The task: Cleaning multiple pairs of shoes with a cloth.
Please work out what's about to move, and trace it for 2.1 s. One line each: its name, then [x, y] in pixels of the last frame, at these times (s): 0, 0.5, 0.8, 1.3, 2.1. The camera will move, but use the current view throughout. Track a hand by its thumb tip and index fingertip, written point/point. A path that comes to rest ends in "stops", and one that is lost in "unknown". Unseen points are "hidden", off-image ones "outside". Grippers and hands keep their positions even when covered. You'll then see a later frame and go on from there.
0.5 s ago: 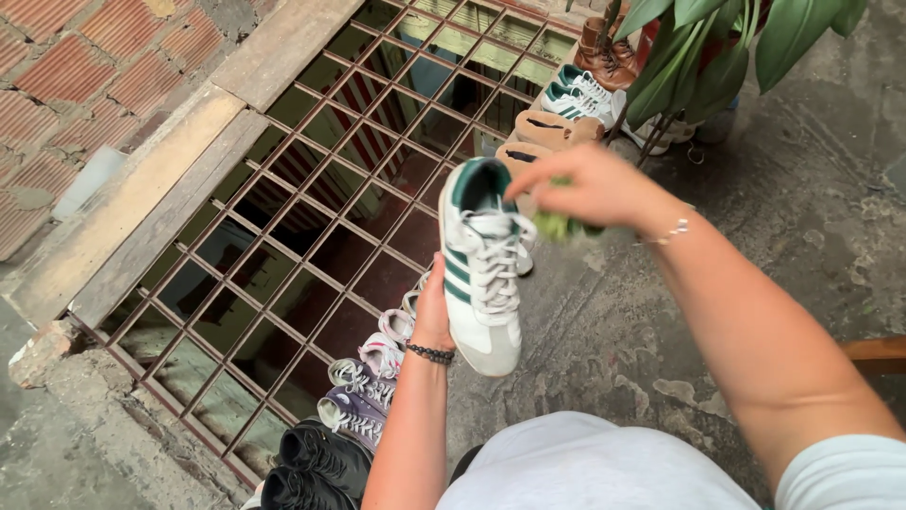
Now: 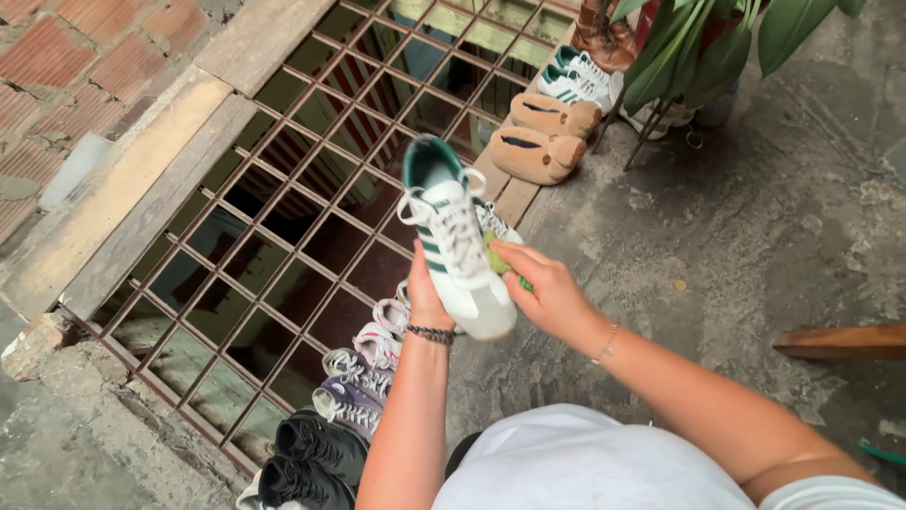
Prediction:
white sneaker with green stripes: [454, 238] [432, 214] [421, 212] [425, 209] [441, 225]
green cloth: [503, 262] [491, 249] [529, 266] [504, 305] [498, 300]
left hand: [419, 239]/[453, 222] [398, 232]/[427, 211] [382, 232]/[409, 209] [435, 223]/[440, 208] [439, 240]/[462, 230]
right hand: [509, 274]/[496, 242] [482, 300]/[463, 270] [520, 269]/[510, 244] [483, 308]/[493, 248] [494, 313]/[478, 286]

